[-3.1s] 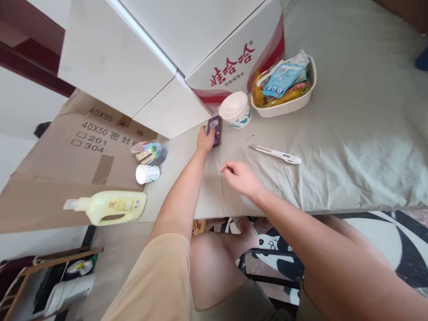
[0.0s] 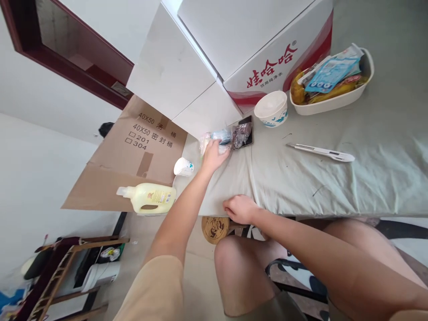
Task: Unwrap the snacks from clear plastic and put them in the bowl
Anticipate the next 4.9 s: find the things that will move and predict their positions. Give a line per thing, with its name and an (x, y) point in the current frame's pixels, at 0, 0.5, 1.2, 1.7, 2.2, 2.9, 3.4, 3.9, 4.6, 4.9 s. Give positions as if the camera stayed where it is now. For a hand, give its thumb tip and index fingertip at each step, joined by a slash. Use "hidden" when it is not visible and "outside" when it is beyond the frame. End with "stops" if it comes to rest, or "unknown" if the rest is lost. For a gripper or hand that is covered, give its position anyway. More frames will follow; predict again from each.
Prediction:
bundle of brown snack packets: hidden hidden (289, 177) (302, 183) (301, 180) (273, 179) (272, 178) (268, 175) (274, 173) (272, 171)
clear plastic wrap: hidden hidden (289, 177) (302, 183) (301, 180) (273, 179) (271, 177) (267, 174) (273, 171) (272, 170)
white utility knife: (322, 152) (322, 152) (322, 152) (322, 152) (322, 152) (322, 152) (322, 152) (322, 152) (312, 148) (308, 152)
right hand: (228, 210)/(227, 213) (230, 203)/(227, 203) (292, 177)/(298, 174) (310, 187)/(299, 172) (310, 184)/(302, 167) (300, 190)/(300, 182) (301, 190)/(302, 182) (303, 191)/(303, 184) (322, 155)/(324, 147) (319, 164)/(311, 150)

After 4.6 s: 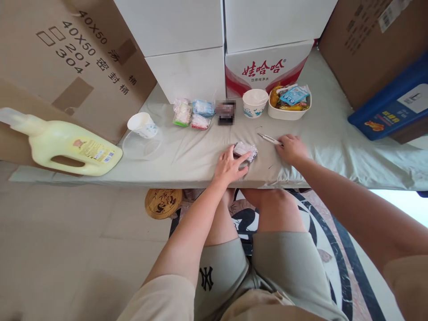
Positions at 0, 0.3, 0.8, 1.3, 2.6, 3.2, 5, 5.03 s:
bundle of brown snack packets: (245, 152) (245, 150) (245, 151) (244, 151) (245, 154) (253, 153) (250, 160) (251, 159)
clear plastic wrap: (245, 150) (245, 149) (245, 150) (244, 150) (234, 153) (248, 154) (244, 157) (245, 157)
white utility knife: (273, 140) (274, 138) (253, 147) (250, 148) (288, 152) stops
left hand: (246, 168)/(250, 154) (248, 168)/(251, 154) (249, 167)/(251, 152) (247, 168)/(251, 155) (220, 154)/(215, 143) (227, 150)/(225, 141) (235, 140)/(232, 150) (235, 140)/(231, 150)
right hand: (277, 146)/(278, 142) (278, 148)/(274, 140) (262, 152)/(255, 147) (263, 154)/(257, 151) (260, 148)/(252, 146) (271, 149)/(267, 142) (259, 165)/(248, 152) (260, 165)/(248, 152)

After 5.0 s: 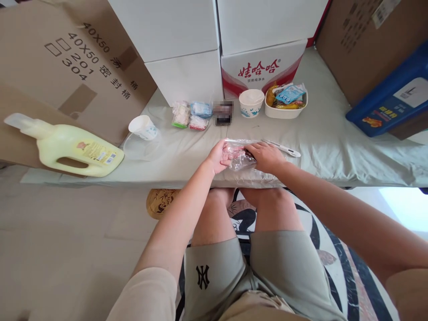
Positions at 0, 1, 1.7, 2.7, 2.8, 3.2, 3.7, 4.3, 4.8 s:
bundle of brown snack packets: (246, 157) hidden (279, 79) (274, 96) stops
clear plastic wrap: (241, 155) (246, 151) (250, 150) (247, 160) (243, 159) (240, 160) (242, 157) (244, 165) (242, 161)
white utility knife: (284, 149) (284, 149) (284, 149) (275, 145) (282, 147) stops
left hand: (229, 138)/(226, 148) (220, 149)/(217, 159) (220, 150)/(215, 159) (221, 150)/(217, 160) (220, 149)/(217, 159) (217, 141)/(217, 144) (247, 187)/(251, 168) (216, 173)/(229, 172) (221, 170)/(223, 149)

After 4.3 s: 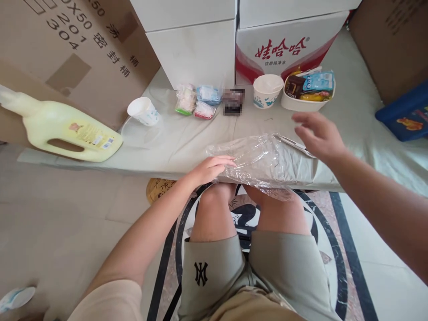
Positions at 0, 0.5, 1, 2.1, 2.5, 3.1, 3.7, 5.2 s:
clear plastic wrap: (254, 162) (252, 158) (258, 154) (250, 158) (250, 155) (261, 164) (262, 174) (254, 164)
left hand: (222, 169)/(236, 169) (229, 168)/(232, 142) (220, 147)/(218, 151) (215, 149)/(221, 145) (218, 147)/(221, 140) (225, 150)/(234, 135) (244, 148)/(255, 125) (240, 156)/(236, 145)
right hand: (292, 133)/(289, 122) (281, 169)/(281, 171) (293, 155)/(292, 151) (286, 154)/(274, 151) (283, 155)/(272, 143) (301, 176)/(288, 167) (258, 168)/(256, 160) (270, 153)/(275, 139)

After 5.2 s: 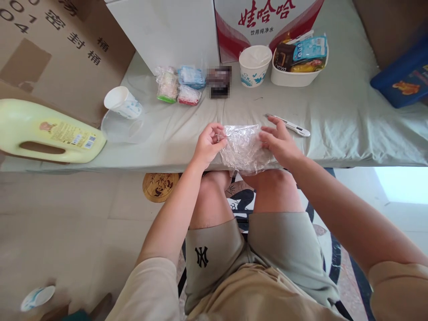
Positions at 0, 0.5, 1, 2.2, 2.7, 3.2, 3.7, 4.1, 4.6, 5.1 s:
clear plastic wrap: (243, 148) (239, 143) (243, 139) (239, 141) (246, 145) (245, 154) (245, 156) (269, 120) (247, 63) hidden
left hand: (228, 141)/(222, 130) (232, 139)/(230, 137) (234, 140)/(227, 130) (220, 135)/(215, 125) (244, 139)/(236, 129) (248, 150)/(247, 137) (245, 146)/(246, 148) (216, 133)/(217, 139) (216, 141)/(213, 148) (217, 140)/(213, 148)
right hand: (258, 134)/(264, 120) (249, 132)/(255, 134) (246, 133)/(249, 133) (255, 142)/(261, 143) (256, 142)/(258, 135) (248, 152)/(249, 150) (249, 152)/(254, 139) (265, 121)/(272, 124) (244, 66)/(245, 65) unknown

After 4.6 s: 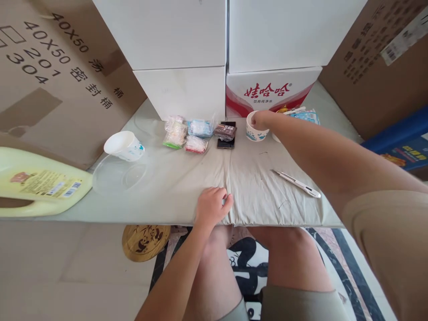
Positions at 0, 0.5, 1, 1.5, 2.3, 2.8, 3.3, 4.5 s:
bundle of brown snack packets: (288, 122) (288, 122) (288, 122) (288, 122) (326, 151) (326, 147) (341, 122) hidden
white oblong bowl of snacks: (300, 122) (300, 122) (300, 122) (295, 128) (339, 149) (340, 148) (346, 123) (327, 88)
left hand: (227, 195)/(224, 203) (229, 194)/(224, 203) (229, 194)/(225, 202) (247, 162)/(244, 156) (301, 124)/(305, 111) (249, 173)/(247, 165) (247, 177)/(247, 167) (240, 188)/(243, 176)

